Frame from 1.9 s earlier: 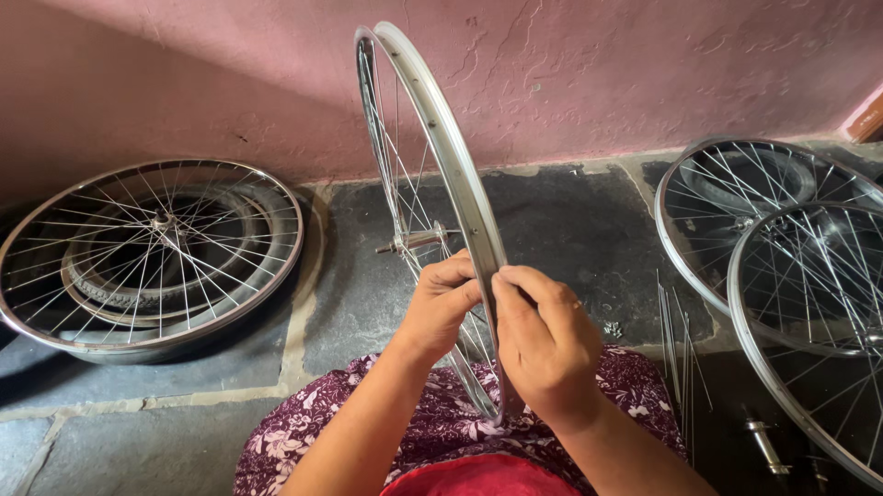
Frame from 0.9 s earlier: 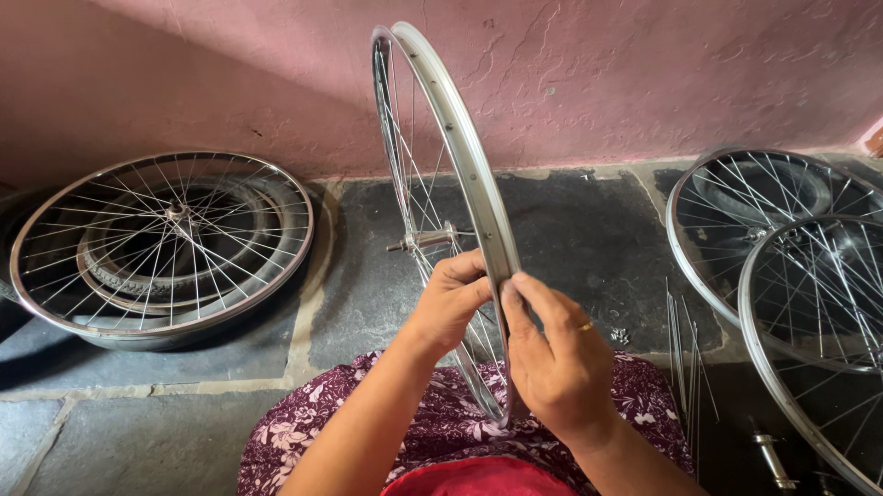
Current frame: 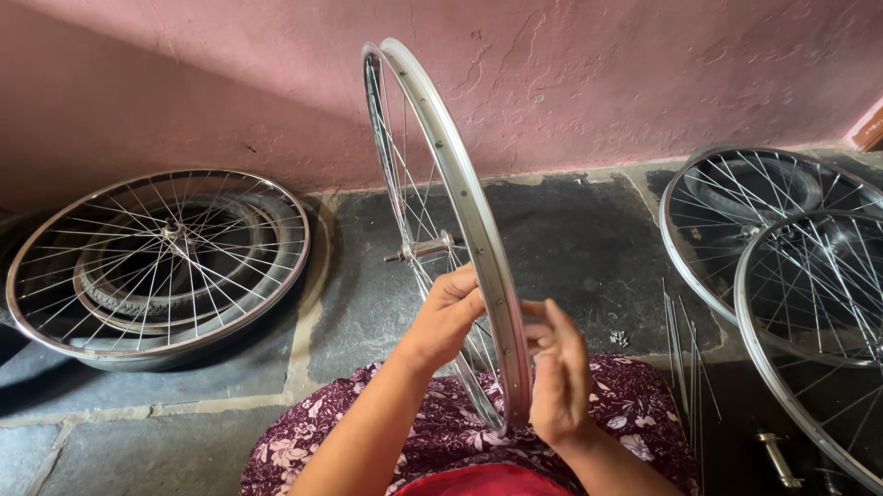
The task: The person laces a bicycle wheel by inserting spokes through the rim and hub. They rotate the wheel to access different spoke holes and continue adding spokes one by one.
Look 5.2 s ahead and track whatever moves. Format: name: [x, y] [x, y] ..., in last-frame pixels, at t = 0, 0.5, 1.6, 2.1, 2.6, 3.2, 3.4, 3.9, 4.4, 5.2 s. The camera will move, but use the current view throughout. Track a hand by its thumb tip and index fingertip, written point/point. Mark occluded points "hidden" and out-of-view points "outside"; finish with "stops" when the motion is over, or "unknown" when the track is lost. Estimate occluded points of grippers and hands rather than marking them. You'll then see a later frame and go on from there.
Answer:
partly laced silver bicycle wheel: [432, 248] [432, 247] [433, 240] [422, 235] [434, 249] [433, 251] [428, 247] [418, 235] [411, 233] [405, 233]
thin metal spoke: hidden hidden hidden hidden hidden hidden hidden [663, 245] [509, 239] [520, 235]
left hand: [494, 290]/[509, 297] [485, 301]/[492, 286] [486, 318]/[464, 260] [414, 397]/[398, 361] [381, 342]/[355, 254] [342, 403]/[314, 318] [343, 392]/[321, 307] [306, 355]/[283, 267] [278, 354]/[254, 273] [267, 354]/[236, 275]
right hand: [549, 354]/[551, 303] [506, 335]/[500, 318] [488, 358]/[485, 335] [486, 362]/[482, 341] [493, 376]/[492, 353] [697, 395]/[713, 394] [715, 396]/[717, 396] [739, 305]/[741, 302] [576, 254]/[562, 250] [581, 247]/[565, 243]

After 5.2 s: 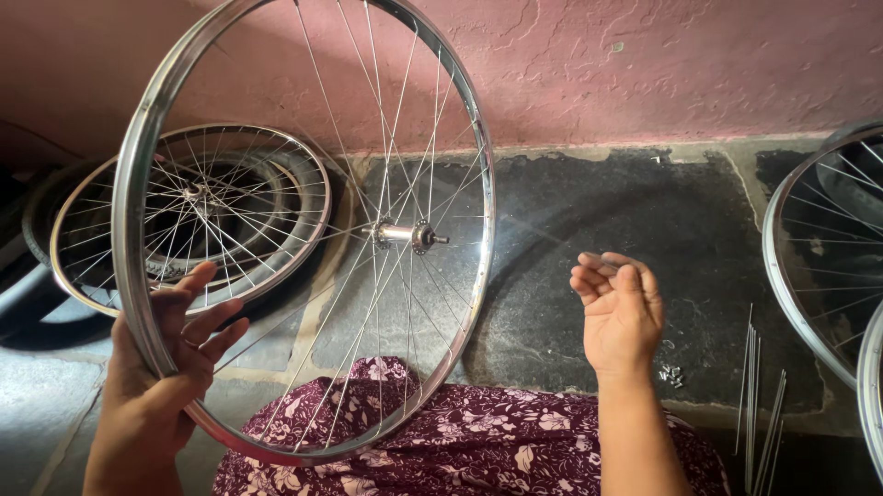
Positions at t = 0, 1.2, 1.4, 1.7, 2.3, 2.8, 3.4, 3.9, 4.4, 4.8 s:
partly laced silver bicycle wheel: [395, 233] [399, 236] [399, 237] [398, 238] [406, 240] [408, 239] [421, 244] stops
thin metal spoke: [552, 240] [527, 252] [527, 249] [527, 252] [535, 253] [533, 253] [499, 244] [368, 240] [370, 243] [337, 247]
left hand: [202, 377]/[175, 280] [215, 383]/[188, 287] [216, 383]/[188, 287] [216, 386]/[192, 286] [220, 390]/[200, 294] [227, 390]/[199, 298] [241, 403]/[232, 312] [236, 370]/[267, 293] [314, 236]/[325, 224] [265, 254]/[267, 243]
right hand: [631, 267]/[611, 258] [642, 265]/[620, 263] [644, 265]/[622, 263] [645, 266]/[624, 263] [656, 266]/[636, 265] [652, 266]/[633, 265] [596, 249]/[586, 238] [449, 249]/[475, 222] [441, 249]/[471, 224] [437, 249]/[467, 223]

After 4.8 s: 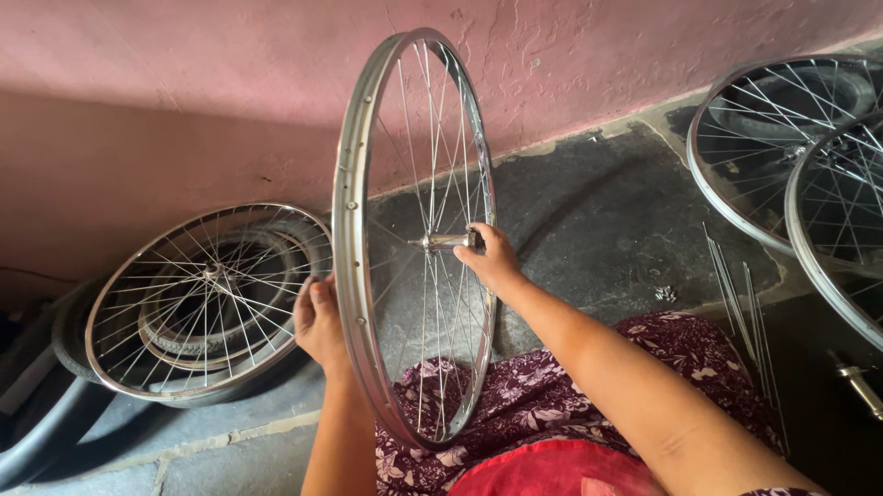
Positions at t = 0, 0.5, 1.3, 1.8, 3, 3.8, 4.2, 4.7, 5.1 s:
partly laced silver bicycle wheel: [439, 241] [437, 243] [439, 243] [441, 240] [458, 228] [460, 204] stops
thin metal spoke: [373, 265] [372, 264] [390, 239] [390, 241] hidden hidden hidden hidden hidden
left hand: [317, 285]/[314, 277] [308, 288]/[309, 290] [372, 220]/[365, 209] [347, 290]/[353, 276] [383, 367]/[393, 340] [373, 296]/[383, 268] [362, 296]/[369, 263] [359, 300]/[366, 270] [400, 304]/[404, 283]
right hand: [452, 246]/[468, 220] [450, 249]/[465, 222] [453, 251]/[468, 224] [455, 249]/[469, 224] [682, 310]/[675, 287] [643, 327]/[632, 294] [656, 310]/[646, 295] [659, 306]/[657, 298] [687, 293]/[686, 283]

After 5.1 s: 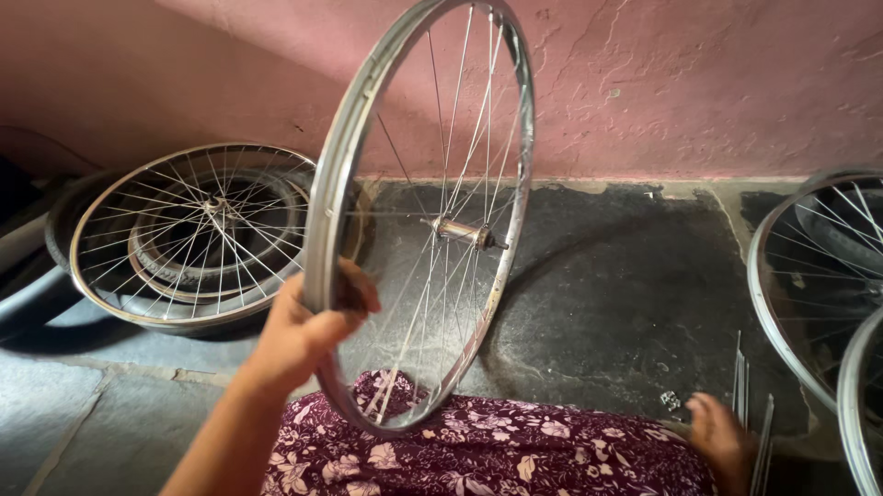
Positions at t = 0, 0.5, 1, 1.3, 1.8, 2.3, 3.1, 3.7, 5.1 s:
partly laced silver bicycle wheel: [453, 230] [442, 256] [404, 286] [413, 277] [410, 281] [398, 283] [392, 287] [391, 290] [397, 284]
small metal spoke nipple: hidden [553, 436] hidden hidden hidden hidden [476, 400] hidden hidden
left hand: [351, 324]/[366, 301] [450, 385]/[448, 356] [499, 463]/[476, 439] [441, 419]/[458, 358] [489, 364]/[498, 370] [472, 398]/[483, 393] [484, 374]/[493, 373] [478, 396]/[488, 381] [478, 379]/[492, 377]
right hand: [692, 401]/[694, 389] [569, 472]/[563, 463] outside outside/[448, 483] outside outside [479, 404]/[488, 398] [480, 425]/[473, 411] outside/[523, 458]

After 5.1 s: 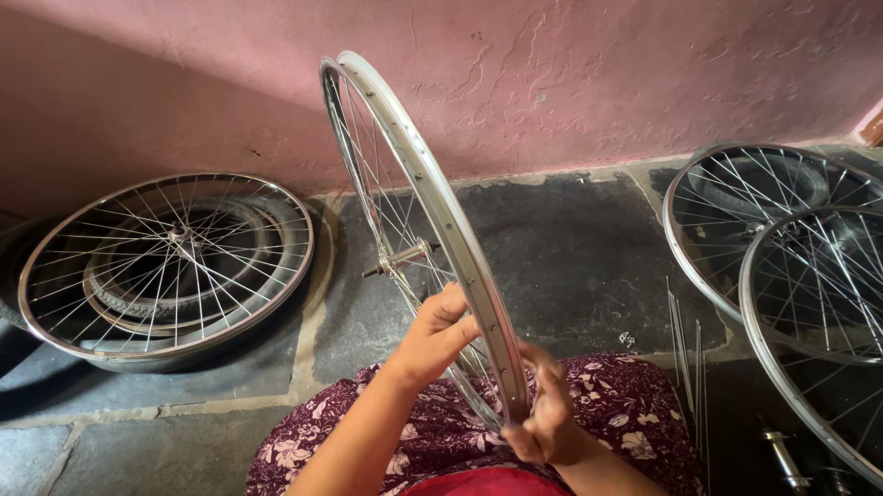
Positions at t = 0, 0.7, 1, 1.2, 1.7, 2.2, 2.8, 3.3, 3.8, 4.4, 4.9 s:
partly laced silver bicycle wheel: [410, 255] [409, 256] [411, 256] [411, 255] [411, 255] [405, 250] [420, 244] [419, 254] [440, 251] [441, 250] [420, 240]
left hand: [488, 320]/[498, 319] [492, 320]/[500, 322] [484, 333]/[492, 318] [496, 316]/[505, 322] [489, 328]/[497, 318] [417, 313]/[409, 260] [384, 272]/[332, 193] [348, 359]/[306, 269] [334, 371]/[291, 288] [333, 378]/[299, 293] [289, 329]/[251, 269]
right hand: [507, 424]/[536, 366] [491, 449]/[488, 379] [490, 447]/[487, 377] [491, 446]/[488, 375] [479, 446]/[486, 374] [455, 445]/[456, 394] [412, 451]/[391, 401] [452, 416]/[447, 389] [704, 421]/[711, 431] [752, 404]/[758, 418] [708, 241]/[701, 242]

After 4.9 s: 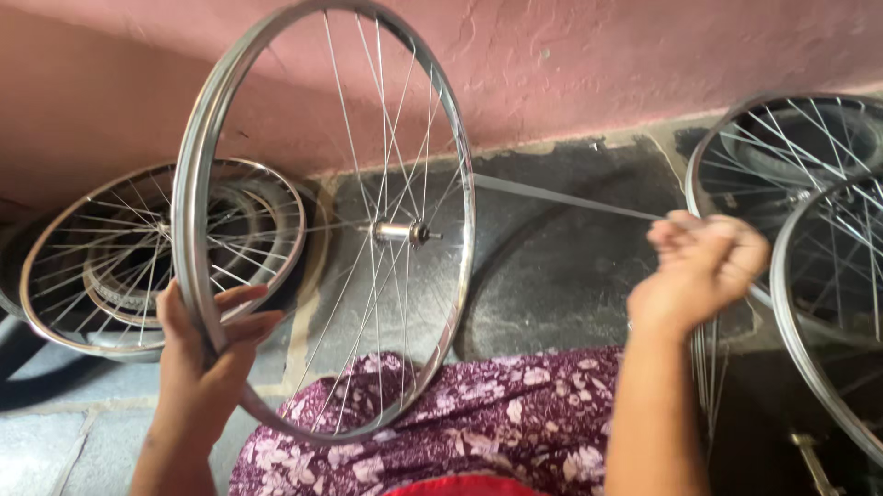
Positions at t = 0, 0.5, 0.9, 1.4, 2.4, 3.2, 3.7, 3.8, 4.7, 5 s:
partly laced silver bicycle wheel: [389, 231] [383, 228] [388, 227] [386, 229] [385, 232] [415, 236] [406, 236] stops
thin metal spoke: [579, 203] [501, 229] [497, 235] [497, 234] [372, 238] [350, 236] [333, 241] [322, 235] [338, 214] [327, 218]
left hand: [242, 336]/[195, 274] [219, 352]/[169, 269] [222, 360]/[174, 271] [232, 363]/[188, 283] [254, 371]/[208, 295] [310, 224]/[334, 218] [266, 229]/[266, 223] [256, 224]/[251, 225] [313, 195]/[321, 186] [303, 199]/[320, 192]
right hand: [727, 224]/[719, 225] [607, 235]/[602, 230] [601, 232]/[596, 230] [599, 234]/[593, 222] [438, 240]/[450, 216] [432, 243]/[446, 214] [423, 243]/[438, 214] stops

